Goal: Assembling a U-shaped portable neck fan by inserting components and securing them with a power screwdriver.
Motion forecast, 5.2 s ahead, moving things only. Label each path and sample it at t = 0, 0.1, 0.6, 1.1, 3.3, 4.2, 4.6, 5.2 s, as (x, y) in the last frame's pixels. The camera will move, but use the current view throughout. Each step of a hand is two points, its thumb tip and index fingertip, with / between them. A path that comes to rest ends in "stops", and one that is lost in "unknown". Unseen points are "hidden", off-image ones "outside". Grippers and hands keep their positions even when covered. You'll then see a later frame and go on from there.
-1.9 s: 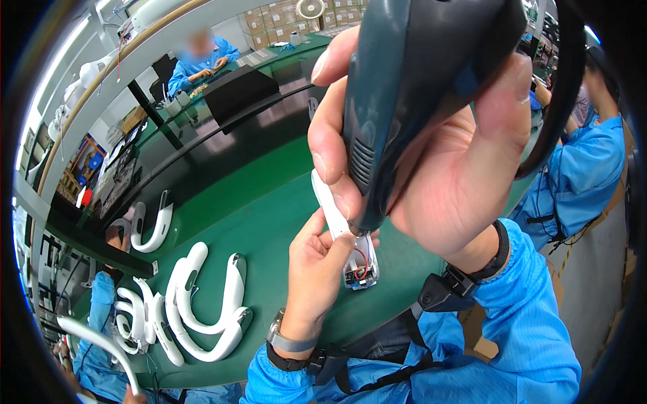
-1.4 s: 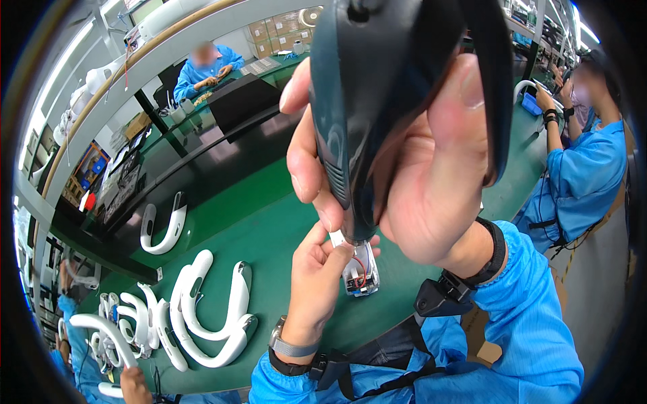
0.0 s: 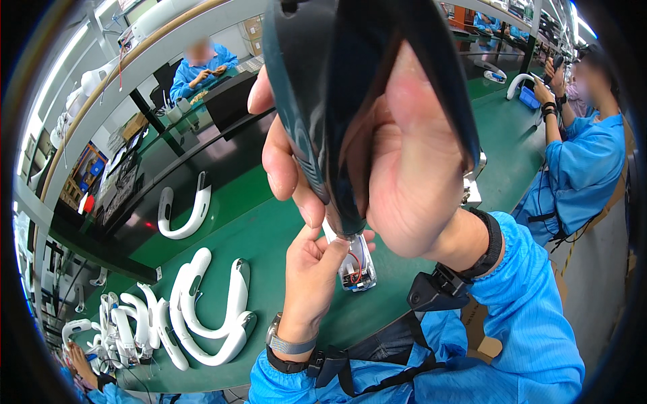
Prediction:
dark power screwdriver: (332, 91) (332, 90) (344, 94) (336, 93) (331, 100) (318, 103) (310, 113) (345, 108)
white U-shaped neck fan: (352, 255) (352, 254) (351, 256) (352, 254) (349, 252) (352, 253) (352, 255) (337, 209)
right hand: outside/(280, 121) outside/(268, 117) (373, 19)/(301, 125) (374, 13)/(303, 129) outside/(270, 113) outside/(285, 124) (379, 13)/(278, 140) (482, 42)/(279, 113)

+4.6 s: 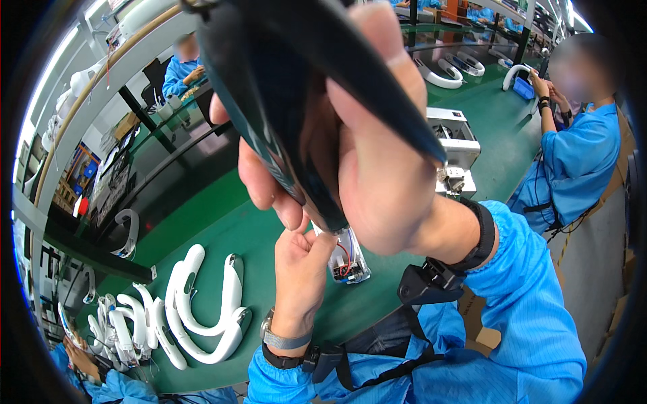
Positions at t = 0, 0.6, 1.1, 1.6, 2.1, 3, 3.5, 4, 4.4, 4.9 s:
dark power screwdriver: (283, 96) (172, 145) (441, 90) (513, 139) (502, 138) (496, 128) (475, 89) (446, 100) (348, 97) (437, 51)
white U-shaped neck fan: (344, 247) (327, 201) (328, 207) (336, 200) (332, 201) (345, 199) (342, 195) (338, 193) (349, 227) (322, 214)
left hand: (333, 225)/(325, 197) (340, 225)/(338, 195) (334, 232)/(356, 224) (333, 222)/(353, 213) (328, 226)/(347, 213) (375, 241)/(363, 205) (375, 242)/(372, 213) (374, 241)/(369, 212) (372, 244)/(364, 212) (292, 225)/(337, 227)
right hand: outside/(255, 129) (466, 15)/(259, 102) (491, 70)/(421, 67) (536, 159)/(482, 124) (524, 155)/(470, 126) (523, 116)/(467, 106) (576, 74)/(423, 11) (557, 89)/(365, 50) (454, 29)/(278, 108) (472, 34)/(405, 7)

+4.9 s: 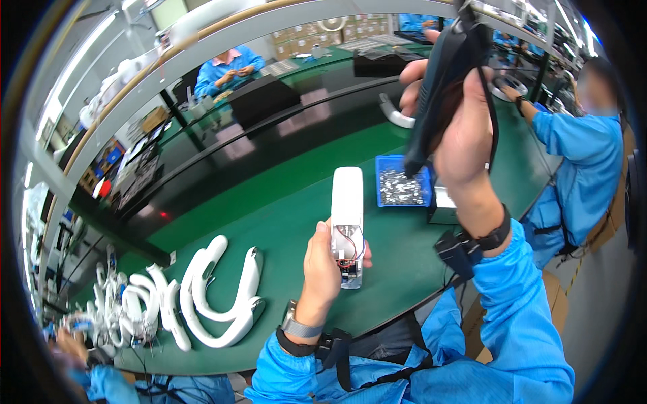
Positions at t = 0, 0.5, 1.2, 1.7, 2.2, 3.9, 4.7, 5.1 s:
white U-shaped neck fan: (348, 214) (333, 242) (295, 260) (298, 223) (301, 227) (298, 218) stops
left hand: (321, 220)/(359, 227) (276, 269)/(282, 231) (259, 267)/(254, 259) (270, 229)/(269, 229) (280, 229)/(280, 224) (291, 220)/(293, 213) stops
right hand: (478, 70)/(428, 44) (343, 270)/(318, 217) (317, 290)/(306, 273) (308, 243)/(303, 227) (309, 242)/(304, 225) (304, 263)/(300, 243) stops

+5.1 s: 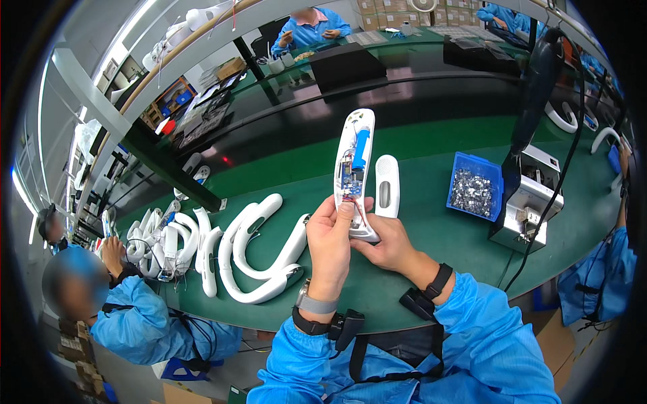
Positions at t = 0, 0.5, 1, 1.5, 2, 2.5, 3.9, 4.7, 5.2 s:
white U-shaped neck fan: (356, 197) (358, 196) (353, 201) (353, 200) (357, 198) (373, 195) (358, 208) (384, 136) (417, 146)
left hand: (348, 199)/(357, 194) (346, 199)/(355, 195) (343, 200)/(354, 198) (343, 203)/(355, 193) (343, 202)/(356, 196) (349, 197)/(363, 195) (344, 205)/(359, 203) (379, 217)/(366, 189) (359, 244)/(371, 219)
right hand: (351, 244)/(354, 222) (351, 244)/(353, 224) (349, 246)/(351, 222) (351, 247)/(351, 222) (352, 248)/(353, 226) (357, 242)/(359, 222) (355, 250)/(356, 224) (369, 142)/(367, 131) (367, 221)/(358, 202)

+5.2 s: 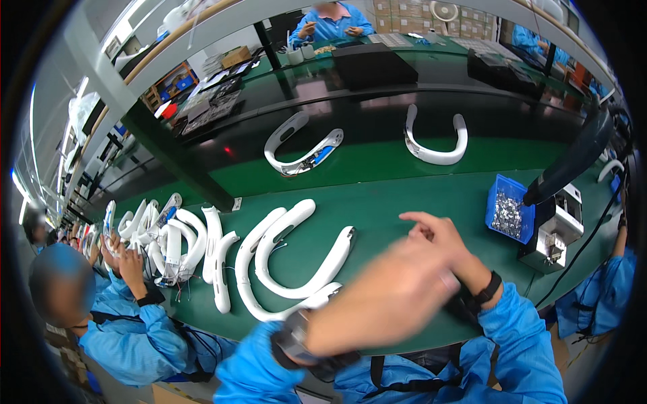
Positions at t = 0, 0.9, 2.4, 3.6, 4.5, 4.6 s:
white U-shaped neck fan: (298, 165) (358, 138) (527, 225) (520, 228) stops
left hand: (440, 270)/(448, 243) (335, 154)/(335, 145) (474, 221)/(485, 233) (487, 256)/(486, 240) (477, 241)/(492, 229) (480, 242)/(493, 229)
right hand: (411, 236)/(402, 215) (409, 246)/(402, 237) (492, 286)/(490, 265) (505, 209)/(508, 208) (506, 254)/(508, 251) (508, 251)/(511, 251)

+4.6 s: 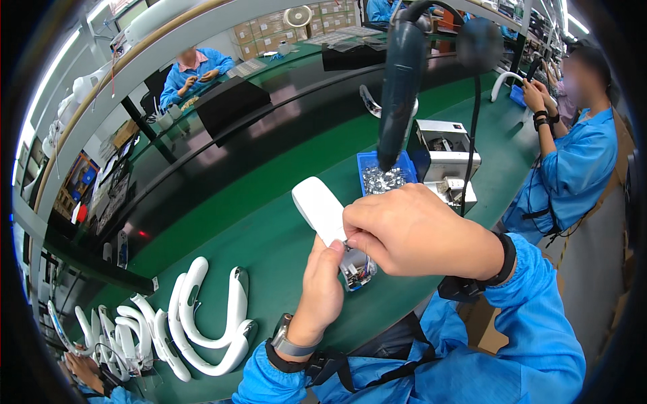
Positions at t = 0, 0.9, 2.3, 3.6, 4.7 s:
dark power screwdriver: (400, 86) (400, 86) (491, 120) (474, 92) (363, 96)
white U-shaped neck fan: (325, 220) (325, 217) (317, 208) (339, 206) (341, 223)
left hand: (331, 240)/(349, 218) (318, 235)/(342, 220) (316, 224)/(333, 221) (341, 218)/(359, 215) (342, 215)/(362, 216)
right hand: (358, 237)/(366, 234) (358, 249)/(355, 237) (468, 109)/(468, 93) (549, 72)/(415, 44) (433, 57)/(289, 121)

